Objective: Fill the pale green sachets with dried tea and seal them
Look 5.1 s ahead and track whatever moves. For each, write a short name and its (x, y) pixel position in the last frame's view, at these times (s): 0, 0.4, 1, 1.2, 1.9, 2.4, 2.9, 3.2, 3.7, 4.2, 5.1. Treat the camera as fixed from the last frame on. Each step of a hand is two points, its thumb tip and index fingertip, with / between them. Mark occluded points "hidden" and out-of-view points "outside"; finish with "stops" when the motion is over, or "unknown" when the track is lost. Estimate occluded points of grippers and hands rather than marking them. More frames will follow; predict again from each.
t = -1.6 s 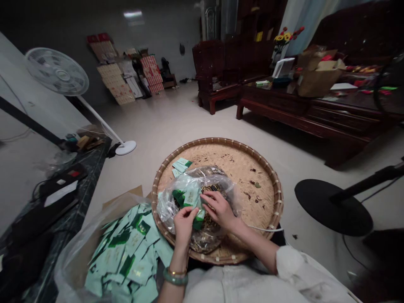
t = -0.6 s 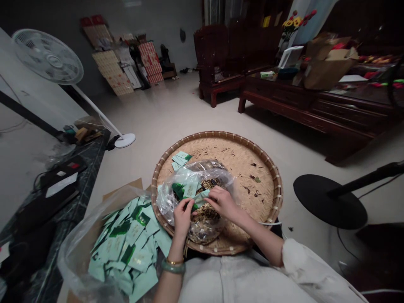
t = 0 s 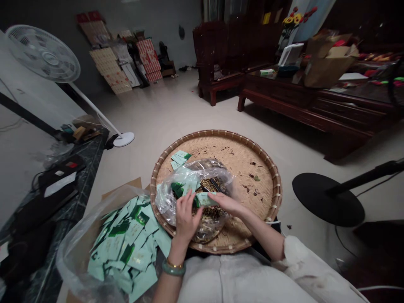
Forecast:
pale green sachet: (203, 199) (200, 207) (187, 204) (186, 204) (186, 205) (187, 205) (198, 204) (200, 206) (199, 206) (198, 206) (194, 209)
left hand: (199, 205)/(196, 192) (202, 211)/(200, 199) (192, 210)/(184, 199) (192, 210)/(184, 199) (191, 210)/(183, 199) (192, 210)/(184, 198) (198, 211)/(196, 198) (200, 211)/(199, 198) (200, 211)/(199, 198) (201, 210)/(198, 199) (199, 209)/(193, 199)
right hand: (206, 193)/(201, 202) (209, 193)/(205, 201) (210, 208)/(199, 194) (208, 209)/(197, 192) (201, 217)/(193, 200) (204, 206)/(201, 201) (212, 198)/(206, 193) (210, 201)/(206, 202) (209, 204)/(196, 195) (206, 206)/(198, 198) (202, 209)/(197, 205)

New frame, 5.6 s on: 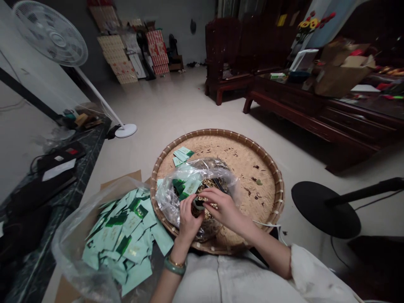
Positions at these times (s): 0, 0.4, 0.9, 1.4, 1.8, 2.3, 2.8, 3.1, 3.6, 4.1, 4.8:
pale green sachet: (197, 207) (199, 206) (198, 206) (198, 206) (199, 204) (203, 203) (204, 209) (204, 208) (207, 215) (203, 203) (200, 207)
black handheld heat sealer: (223, 187) (223, 187) (223, 187) (223, 187) (223, 187) (223, 187) (223, 187) (223, 187) (223, 187) (221, 186) (218, 197)
left hand: (201, 208)/(196, 195) (202, 208)/(198, 195) (203, 208)/(199, 195) (203, 208)/(198, 194) (203, 209)/(197, 194) (202, 215)/(199, 201) (202, 201)/(202, 203) (212, 212)/(209, 206) (215, 219)/(212, 214) (208, 208)/(204, 201) (206, 211)/(203, 203)
right hand: (205, 204)/(196, 198) (204, 202)/(199, 200) (204, 203)/(197, 200) (202, 208)/(202, 207) (205, 203)/(203, 204) (211, 194)/(218, 202) (206, 200)/(209, 199) (206, 199)/(210, 203) (201, 198)/(206, 203) (218, 195)/(215, 180) (214, 200)/(209, 194)

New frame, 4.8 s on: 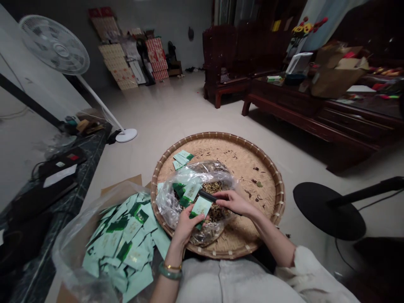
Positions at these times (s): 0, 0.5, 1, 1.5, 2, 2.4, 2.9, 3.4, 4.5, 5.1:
pale green sachet: (201, 210) (201, 210) (200, 207) (201, 209) (201, 207) (198, 208) (183, 202) hidden hidden hidden
pale green sachet: (190, 193) (190, 193) (190, 193) (190, 193) (190, 193) (190, 193) (192, 195) (193, 196) (199, 202) (202, 200)
black handheld heat sealer: (216, 200) (217, 199) (220, 199) (217, 198) (217, 197) (222, 191) (219, 202) (217, 198) (223, 196) (223, 196)
left hand: (207, 214)/(203, 207) (196, 207)/(200, 212) (195, 206)/(200, 210) (196, 207)/(201, 211) (194, 206)/(199, 210) (192, 207)/(198, 210) (177, 208)/(185, 205) (190, 198)/(189, 190) (195, 205)/(193, 203) (192, 205)/(189, 193)
right hand: (214, 203)/(209, 198) (215, 201)/(211, 197) (216, 198)/(213, 196) (213, 199)/(211, 203) (214, 195)/(213, 199) (217, 189)/(216, 183) (213, 187)/(210, 195) (214, 198)/(207, 195) (208, 196)/(207, 197) (207, 198)/(204, 203)

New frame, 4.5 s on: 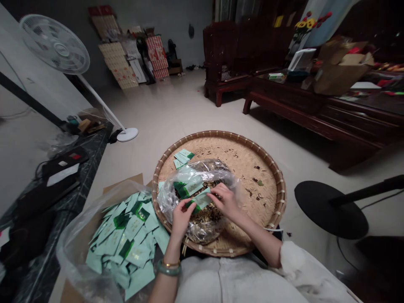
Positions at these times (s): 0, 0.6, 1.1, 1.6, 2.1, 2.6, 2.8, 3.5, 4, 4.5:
pale green sachet: (199, 200) (202, 199) (203, 207) (190, 203) (189, 203) (188, 203) (190, 203) (196, 206) (196, 205) (188, 205)
left hand: (196, 203)/(194, 201) (193, 204)/(190, 191) (201, 212)/(201, 199) (193, 208)/(188, 199) (192, 209)/(187, 199) (192, 209)/(187, 199) (193, 209)/(189, 199) (198, 211)/(197, 199) (198, 210)/(194, 198) (194, 208)/(186, 198)
right hand: (209, 195)/(208, 196) (208, 196)/(205, 202) (207, 196)/(206, 207) (212, 211)/(205, 193) (205, 212)/(192, 195) (202, 207)/(197, 203) (206, 203)/(201, 199) (205, 205)/(198, 202) (204, 198)/(195, 194) (210, 212)/(205, 208)

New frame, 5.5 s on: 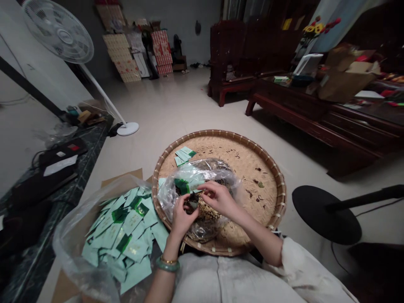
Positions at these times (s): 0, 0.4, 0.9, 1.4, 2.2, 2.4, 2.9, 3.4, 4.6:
pale green sachet: (192, 202) (195, 204) (196, 204) (200, 207) (204, 215) (206, 209) (200, 215) (203, 213) (206, 210)
left hand: (196, 208)/(191, 195) (199, 209)/(194, 196) (199, 210)/(193, 196) (199, 203)/(199, 201) (205, 204)/(203, 204) (215, 215)/(211, 210) (207, 217)/(207, 210) stops
right hand: (202, 197)/(195, 191) (199, 199)/(195, 198) (199, 208)/(195, 201) (203, 202)/(201, 196) (205, 200)/(206, 204) (207, 198)/(208, 201) (212, 215)/(208, 213) (204, 222)/(205, 218) (211, 204)/(212, 213)

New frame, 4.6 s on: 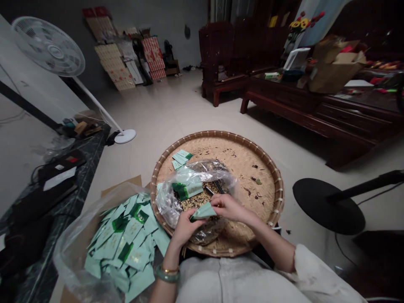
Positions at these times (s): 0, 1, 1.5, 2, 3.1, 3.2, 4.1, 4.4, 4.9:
pale green sachet: (203, 212) (192, 215) (191, 216) (199, 216) (196, 212) (196, 212) (202, 217) (199, 216) (202, 218)
black handheld heat sealer: (218, 190) (218, 190) (218, 190) (218, 190) (219, 194) (221, 195) (215, 204) (220, 202) (214, 204)
left hand: (205, 221)/(205, 215) (200, 218)/(198, 209) (200, 219)/(197, 212) (198, 208)/(201, 211) (198, 206)/(198, 203) (198, 206)/(198, 203) (201, 206)/(204, 208) (198, 206)/(201, 208) (201, 206)/(204, 210)
right hand: (207, 206)/(209, 215) (206, 199)/(205, 201) (205, 209)/(198, 200) (202, 207)/(205, 208) (219, 197)/(219, 182) (219, 198)/(217, 183) (212, 203)/(205, 198) (215, 201)/(210, 195) (213, 206)/(207, 201)

